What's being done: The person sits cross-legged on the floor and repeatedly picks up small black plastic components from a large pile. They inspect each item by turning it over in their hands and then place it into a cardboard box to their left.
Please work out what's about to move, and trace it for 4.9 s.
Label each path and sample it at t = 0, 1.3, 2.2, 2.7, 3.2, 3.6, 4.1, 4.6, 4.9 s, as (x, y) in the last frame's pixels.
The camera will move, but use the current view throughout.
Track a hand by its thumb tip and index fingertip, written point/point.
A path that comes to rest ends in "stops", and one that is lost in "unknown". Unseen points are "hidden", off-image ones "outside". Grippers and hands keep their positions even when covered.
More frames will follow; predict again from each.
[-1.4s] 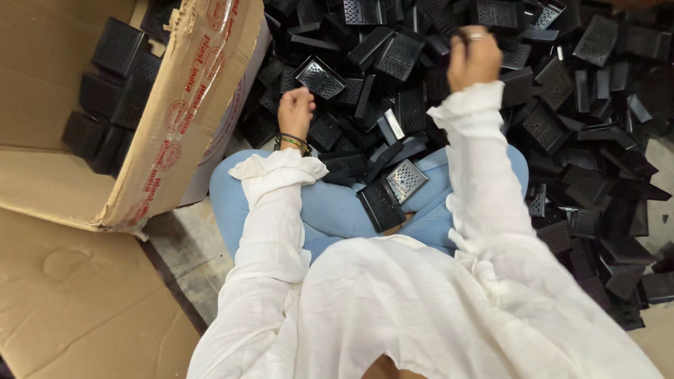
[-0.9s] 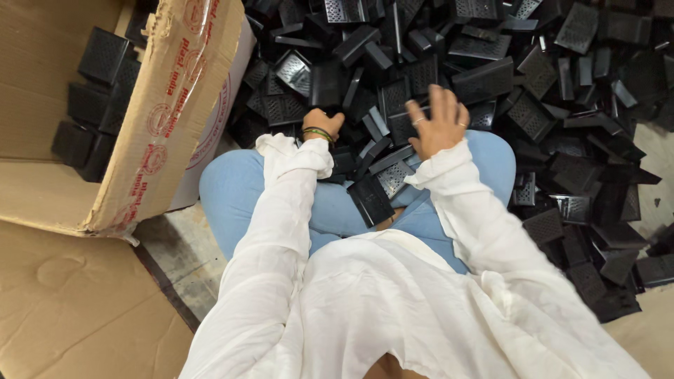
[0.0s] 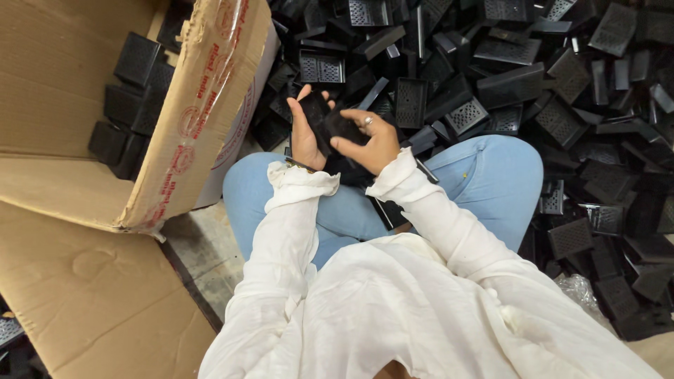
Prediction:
black plastic case half: (316, 116) (337, 109) hidden hidden hidden hidden hidden hidden hidden
black perforated plastic lid: (343, 130) (340, 112) hidden hidden hidden hidden hidden hidden hidden
black plastic case half: (410, 103) (410, 103) (409, 99) (386, 96) (334, 131) (338, 145) (339, 146) (329, 126) (339, 120)
black perforated plastic lid: (465, 117) (465, 117) (465, 117) (465, 117) (404, 118) (348, 119) (372, 110) (353, 117) (343, 120)
left hand: (290, 102)/(308, 85) (346, 127)/(343, 120) (330, 106)/(333, 108) (346, 111)/(347, 109) (316, 103)/(327, 96) (316, 102)/(343, 105) (342, 110)/(343, 104) (296, 97)/(331, 85) (303, 96)/(336, 86)
right hand: (335, 142)/(342, 113) (365, 127)/(360, 118) (389, 120)/(401, 114) (372, 109)/(378, 110) (426, 98)/(437, 77) (364, 137)/(361, 120) (368, 116)/(367, 101) (352, 138)/(353, 109) (339, 143)/(343, 116)

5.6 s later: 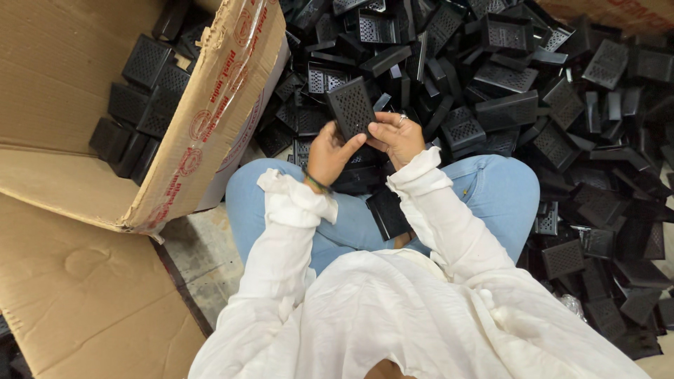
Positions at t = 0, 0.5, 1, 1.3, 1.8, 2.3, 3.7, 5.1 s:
black plastic case half: (351, 108) (35, 38) hidden hidden hidden hidden hidden hidden
black perforated plastic lid: (353, 108) (33, 37) hidden hidden hidden hidden hidden hidden
black plastic case half: hidden hidden hidden hidden (300, 120) (324, 137) (323, 128) (342, 117)
black perforated plastic lid: hidden hidden hidden hidden (392, 117) (396, 103) (343, 134) (344, 117)
left hand: (359, 133)/(353, 120) (130, 52)/(180, 32) (294, 97)/(281, 83) (313, 121)/(295, 110) (278, 104)/(283, 95) (318, 120)/(316, 100) (291, 106)/(325, 95) (346, 140)/(342, 129)
right hand: (372, 127)/(369, 118) (313, 44)/(318, 27) (335, 20)/(334, 8) (423, 133)/(409, 118) (376, 129)/(398, 125) (406, 117)/(408, 108) (339, 157)/(348, 129) (367, 135)/(366, 126)

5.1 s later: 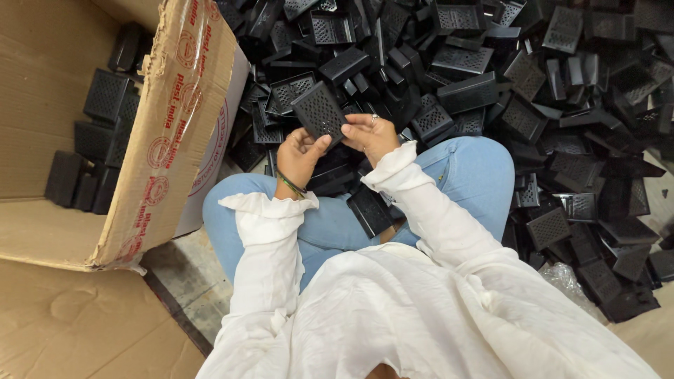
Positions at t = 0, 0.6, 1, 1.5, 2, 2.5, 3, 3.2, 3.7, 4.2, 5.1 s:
black plastic case half: (319, 114) (100, 133) (97, 149) stops
black perforated plastic lid: (320, 114) (100, 133) (97, 149) stops
black plastic case half: hidden hidden (417, 57) (299, 131) (328, 162) (306, 135) (314, 130) (308, 132) (294, 93) (153, 53) hidden
black perforated plastic lid: hidden hidden hidden hidden (332, 119) (324, 131) (318, 133) (311, 133) (294, 93) (153, 53) hidden
left hand: (326, 137)/(320, 126) (241, 96)/(253, 91) (326, 122)/(320, 111) (292, 116)/(279, 98) (324, 120)/(329, 119) (266, 111)/(309, 100) (317, 117)/(312, 99) (302, 115)/(299, 93) (303, 119)/(297, 108) (237, 108)/(259, 102) (282, 100)/(272, 84)
right hand: (346, 128)/(344, 119) (403, 71)/(424, 47) (404, 76)/(408, 67) (349, 71)/(353, 62) (346, 127)/(349, 112) (322, 151)/(326, 125) (321, 153)/(322, 124) (333, 139)/(329, 125) (322, 106)/(326, 95) (279, 20)/outside (369, 75)/(374, 68)

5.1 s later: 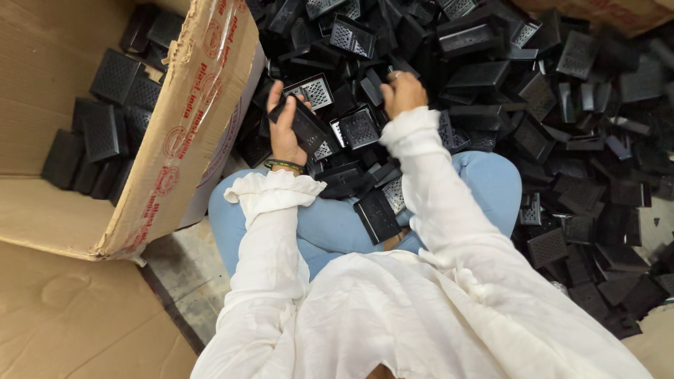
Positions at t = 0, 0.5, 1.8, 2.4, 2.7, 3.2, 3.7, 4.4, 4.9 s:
black plastic case half: (303, 125) (334, 158) (324, 129) (324, 132) (323, 136) (314, 114) (88, 96) (103, 95) (103, 95)
black perforated plastic lid: (401, 69) (358, 101) (333, 134) (330, 134) (326, 138) (314, 114) (88, 96) (103, 95) (103, 95)
black plastic case half: hidden hidden hidden hidden hidden hidden hidden (341, 179) (312, 139)
left hand: (293, 99)/(285, 83) (338, 119)/(343, 123) (309, 113)/(318, 98) (298, 115)/(319, 101) (320, 117)/(317, 95) (323, 124)/(317, 114) (254, 102)/(273, 101) (350, 147)/(362, 147) (303, 112)/(297, 105)
right hand: (382, 82)/(387, 76) (371, 115)/(386, 98) (326, 155)/(330, 127) (328, 158)/(333, 130) (337, 145)/(336, 118) (342, 127)/(344, 119) (321, 80)/(321, 47) (349, 142)/(343, 132) (387, 81)/(389, 61)

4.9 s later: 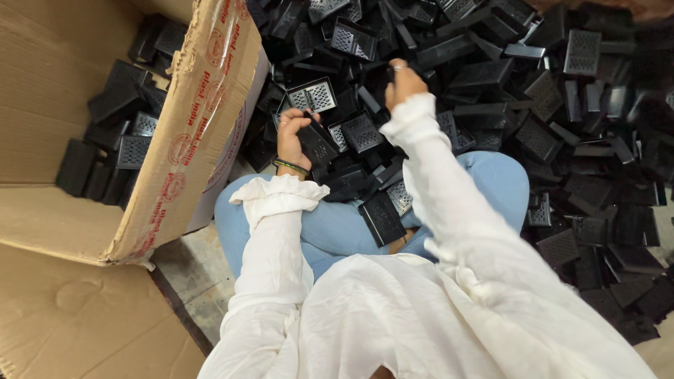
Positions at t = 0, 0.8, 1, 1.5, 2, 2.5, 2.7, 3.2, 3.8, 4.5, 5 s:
black plastic case half: (317, 141) (317, 136) (331, 136) (321, 134) (320, 154) (197, 129) (120, 113) hidden hidden hidden hidden
black perforated plastic lid: (379, 80) (338, 136) (336, 137) (324, 135) (322, 156) (198, 130) (120, 113) hidden hidden hidden hidden
black plastic case half: hidden hidden hidden hidden hidden hidden hidden (359, 152) (296, 137) (309, 150) (320, 127)
left hand: (307, 115)/(302, 108) (280, 109)/(322, 101) (289, 109)/(330, 104) (314, 113)/(317, 94) (319, 131)/(311, 125) (85, 91)/(28, 85) (275, 115)/(264, 106) (341, 134)/(356, 137) (275, 104)/(269, 103) (299, 119)/(292, 117) (301, 123)/(295, 121)
right hand: (391, 82)/(392, 61) (335, 154)/(340, 126) (332, 156)/(336, 129) (342, 142)/(338, 124) (343, 158)/(336, 139) (392, 67)/(400, 57) (397, 38)/(407, 17) (380, 133)/(377, 122) (321, 106)/(318, 71) (393, 133)/(395, 122) (346, 128)/(348, 96)

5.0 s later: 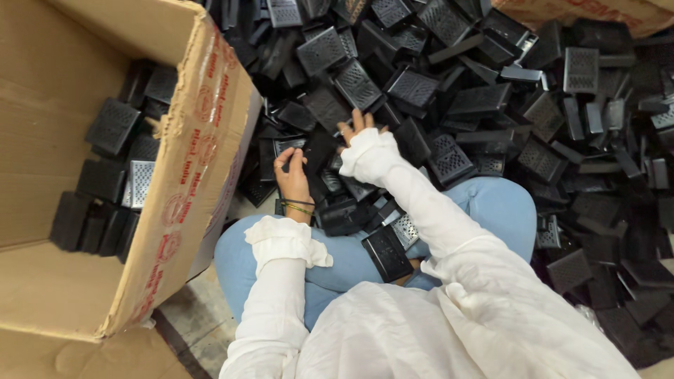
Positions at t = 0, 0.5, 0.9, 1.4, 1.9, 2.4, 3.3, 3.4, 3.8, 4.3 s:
black plastic case half: (317, 154) (309, 179) (310, 179) (304, 177) (290, 171) (288, 172) (284, 175) (286, 178) (296, 176) (305, 175)
black perforated plastic tray: (386, 254) (386, 254) (386, 254) (386, 254) (386, 254) (356, 303) hidden hidden hidden hidden
shiny perforated grater piece: (405, 231) (405, 231) (405, 231) (376, 215) hidden hidden hidden hidden hidden hidden
left hand: (298, 151)/(292, 150) (288, 147)/(286, 147) (289, 146)/(287, 145) (285, 136)/(281, 136) (267, 133)/(264, 130) (360, 308)/(378, 289) (271, 146)/(260, 139) (273, 144)/(262, 138) (286, 144)/(276, 137) (290, 145)/(280, 138)
right hand: (343, 158)/(343, 125) (433, 124)/(441, 100) (443, 169)/(451, 153) (388, 212)/(389, 172) (394, 149)/(402, 135) (367, 202)/(367, 184) (348, 154)/(343, 138) (372, 152)/(368, 141) (371, 213)/(346, 188) (378, 179)/(363, 151)

